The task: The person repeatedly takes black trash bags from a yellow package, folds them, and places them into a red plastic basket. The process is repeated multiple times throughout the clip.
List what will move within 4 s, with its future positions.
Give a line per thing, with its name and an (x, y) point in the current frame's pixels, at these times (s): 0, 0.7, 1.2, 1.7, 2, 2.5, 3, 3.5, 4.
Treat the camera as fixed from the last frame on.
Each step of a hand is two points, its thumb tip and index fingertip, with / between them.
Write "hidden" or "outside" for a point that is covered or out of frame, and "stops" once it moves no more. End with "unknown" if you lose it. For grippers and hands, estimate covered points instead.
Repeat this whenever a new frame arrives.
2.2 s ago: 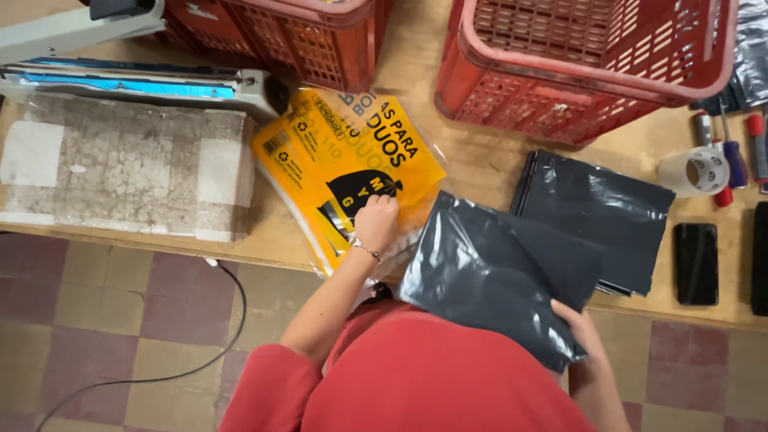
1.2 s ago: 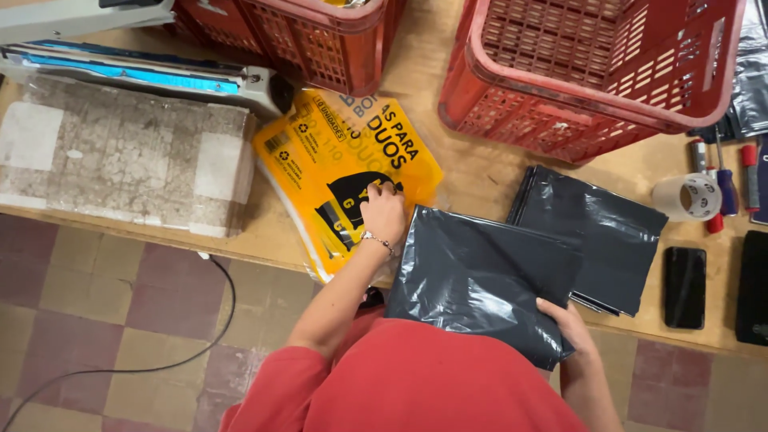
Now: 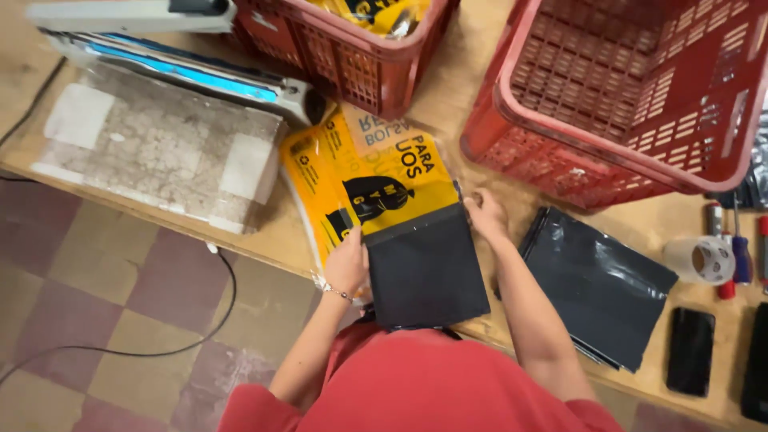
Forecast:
folded black trash bags: (425, 266) (421, 228) (447, 229) hidden hidden hidden hidden hidden hidden
folded black trash bags: (596, 288) (596, 288) (596, 288) (596, 288) (596, 288) (539, 298) (499, 318) (514, 315) (474, 295)
yellow printed plastic package: (390, 174) (420, 226) (432, 208) outside hidden hidden hidden hidden hidden
yellow printed plastic package: hidden (385, 208) (385, 208) (385, 208) (385, 208) (385, 208) (385, 202) (377, 194) (371, 183)
left hand: (362, 245)/(359, 228) (373, 280)/(358, 258) (410, 183)/(404, 178) outside (397, 207)/(422, 195) (484, 293)/(480, 281) (414, 276)/(408, 268) (390, 228)/(396, 229) (391, 262)/(392, 236)
right hand: (465, 199)/(472, 191) (477, 258)/(476, 261) (558, 314)/(543, 315) (514, 311)/(536, 282) (517, 298)/(528, 290) (487, 326)/(501, 322) (531, 348)/(528, 351) (550, 356)/(553, 344) (520, 324)/(520, 314)

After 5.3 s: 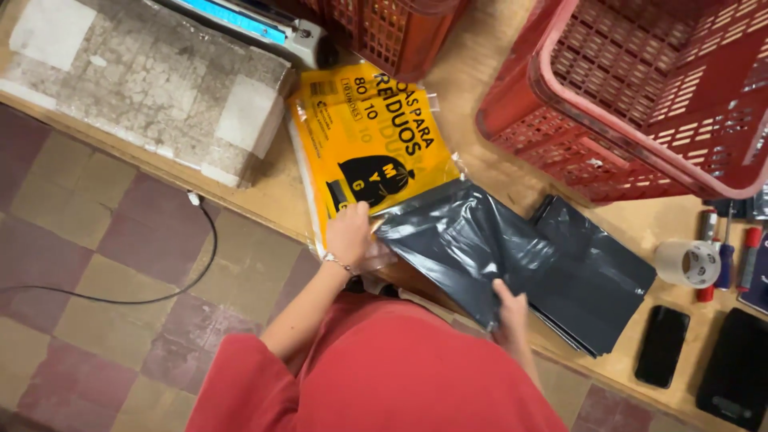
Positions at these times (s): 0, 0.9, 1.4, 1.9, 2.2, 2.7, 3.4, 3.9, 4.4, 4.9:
folded black trash bags: (466, 250) (409, 238) (413, 210) (437, 221) hidden hidden hidden hidden hidden hidden
folded black trash bags: (590, 276) (590, 276) (590, 276) (590, 276) (590, 276) (590, 276) (584, 280) (595, 287) (502, 279) (515, 279)
yellow printed plastic package: (378, 150) (384, 151) (410, 217) (441, 236) outside hidden hidden hidden hidden hidden
left hand: (365, 221)/(362, 216) (351, 231)/(352, 214) (356, 262)/(347, 250) (429, 252)/(413, 192) outside (494, 223)/(498, 216) (526, 282)/(513, 267) (545, 300)/(546, 299) (389, 255)/(389, 253) (385, 219)/(387, 221)
right hand: (493, 277)/(498, 280) (459, 182)/(461, 185) (471, 254)/(456, 248) (497, 272)/(493, 278) (534, 292)/(538, 287) (507, 289)/(522, 279) (507, 307)/(516, 303) (566, 349)/(542, 335) (537, 316)/(525, 315) (551, 335)/(560, 322)

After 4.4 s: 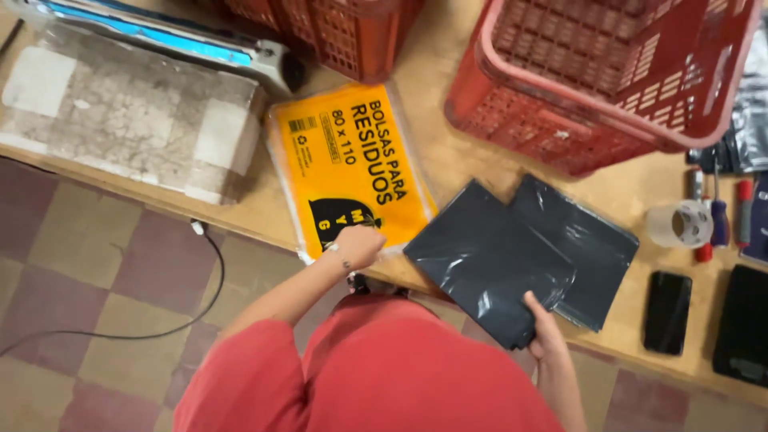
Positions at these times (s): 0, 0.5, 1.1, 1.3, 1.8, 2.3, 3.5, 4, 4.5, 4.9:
folded black trash bags: (490, 262) (498, 258) (463, 262) (477, 259) (488, 275) (460, 277) (459, 273) (450, 234) (392, 239) (393, 238)
yellow printed plastic package: (350, 170) (355, 165) (341, 157) (341, 158) (354, 158) (355, 152) (358, 149) (358, 145) (357, 145) (362, 149)
left hand: (372, 249)/(372, 248) (364, 215)/(367, 217) (379, 218)/(359, 212) (355, 212)/(355, 219) (385, 232)/(383, 216) (388, 199)/(382, 202) (395, 203)/(388, 203) (353, 225)/(348, 224) (334, 223)/(329, 218) (333, 234)/(332, 220)
right hand: (525, 292)/(515, 294) (535, 306)/(545, 293) (503, 302)/(503, 297) (518, 303)/(519, 296) (531, 322)/(530, 312) (505, 316)/(505, 312) (506, 308)/(508, 293) (476, 264)/(477, 265) (445, 198)/(446, 190) (433, 177)/(433, 177)

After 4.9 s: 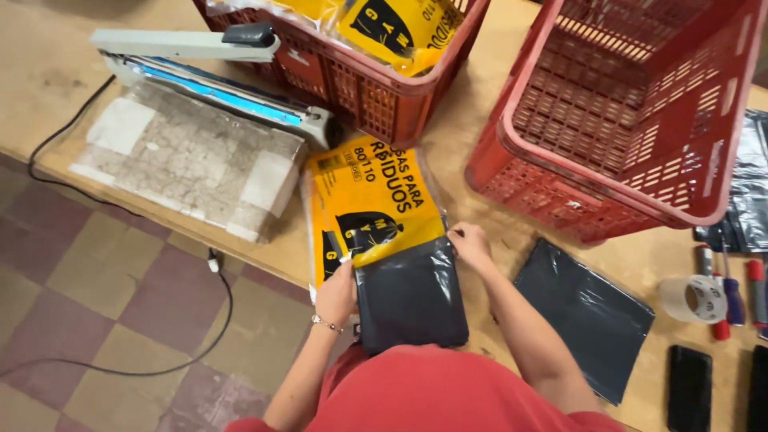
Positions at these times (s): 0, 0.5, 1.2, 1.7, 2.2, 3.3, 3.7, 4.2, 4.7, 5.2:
folded black trash bags: (408, 288) (407, 279) (411, 230) (377, 123) hidden hidden hidden hidden hidden hidden
folded black trash bags: (584, 318) (584, 318) (584, 318) (584, 318) (584, 318) (581, 319) (578, 326) (502, 318) (514, 325) (491, 348)
yellow printed plastic package: (386, 202) (402, 247) (411, 229) (372, 84) hidden hidden hidden hidden hidden hidden
yellow printed plastic package: hidden (402, 235) (402, 235) (402, 235) (402, 235) (402, 235) (402, 235) (400, 225) (395, 224) (400, 211)
left hand: (352, 279)/(352, 266) (359, 327)/(359, 320) (370, 276)/(385, 248) (293, 47)/(310, 52) unknown
right hand: (448, 233)/(449, 233) (465, 314)/(467, 319) (435, 277)/(440, 276) (527, 302)/(521, 306) (580, 336)/(597, 341) (499, 350)/(504, 342) (609, 389)/(572, 357) (535, 344)/(535, 347) (575, 364)/(581, 352) (547, 379)/(548, 367)

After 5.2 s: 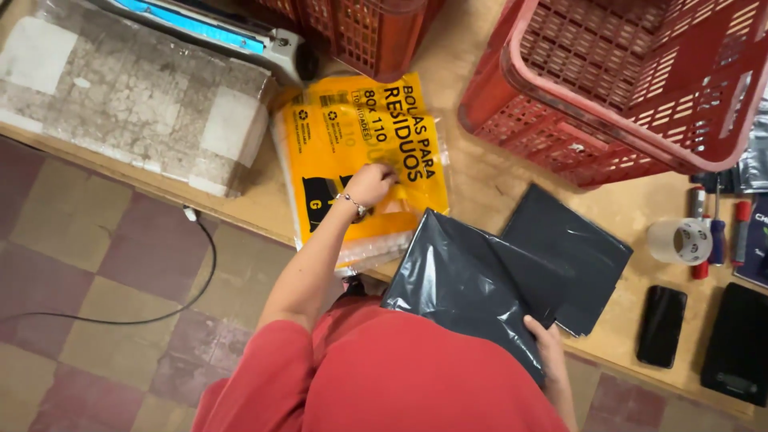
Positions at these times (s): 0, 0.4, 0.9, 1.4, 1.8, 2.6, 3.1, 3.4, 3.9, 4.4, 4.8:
folded black trash bags: (474, 288) (468, 288) (459, 271) (477, 284) (490, 292) (473, 285) (477, 283) (466, 257) (410, 254) (410, 253) (403, 223)
yellow printed plastic package: (382, 150) (379, 140) (381, 150) (379, 153) (379, 154) (377, 159) (373, 161) (375, 159) (376, 149) (397, 166) (403, 213)
left hand: (396, 176)/(393, 183) (394, 164)/(393, 168) (386, 220)/(388, 214) (413, 232)/(402, 206) (395, 219)/(395, 219) (406, 211)/(404, 208) (397, 214)/(397, 209) (377, 233)/(376, 224) (348, 228)/(344, 224) (354, 256)/(357, 242) (391, 291)/(367, 244)
right hand: (527, 316)/(529, 304) (516, 309)/(518, 298) (507, 288)/(511, 279) (525, 303)/(531, 294) (537, 313)/(543, 305) (523, 298)/(527, 289) (524, 285)/(527, 278) (514, 272)/(518, 269) (466, 235)/(470, 235) (462, 223)/(465, 228) (460, 245)/(465, 251)

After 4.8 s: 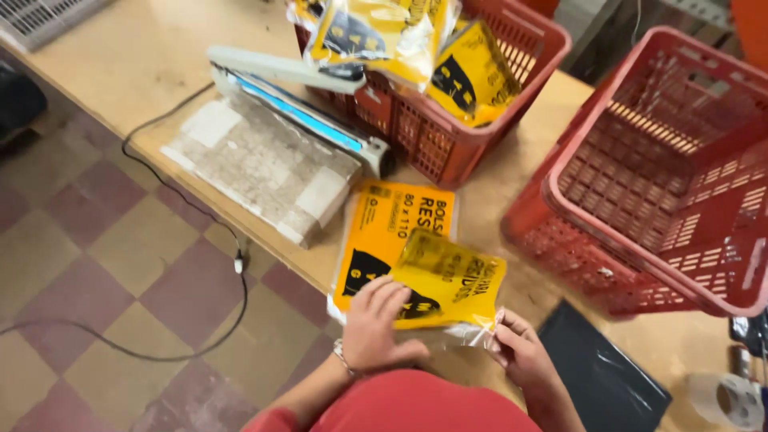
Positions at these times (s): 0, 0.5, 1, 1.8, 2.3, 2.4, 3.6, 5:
folded black trash bags: (446, 282) (504, 231) hidden hidden hidden hidden hidden hidden
folded black trash bags: (600, 374) (600, 374) (584, 385) (585, 391) (563, 410) (545, 408) (492, 386) (444, 334)
yellow printed plastic package: (444, 282) (493, 211) (445, 85) hidden hidden hidden hidden hidden
yellow printed plastic package: (390, 240) (390, 240) (390, 240) (412, 243) (430, 239) (432, 241) (435, 240) (437, 255)
left hand: (423, 344)/(410, 296) (444, 210)/(451, 190) (418, 99)/(398, 113) (407, 318)/(411, 296) (435, 289)/(433, 294) (441, 284)/(434, 287) (444, 300)/(436, 294) (390, 336)/(392, 324)
right hand: (489, 325)/(493, 333) (564, 346)/(557, 348) (601, 409)/outside (606, 430)/outside outside outside (541, 409)/(543, 408) (492, 312)/(496, 318)

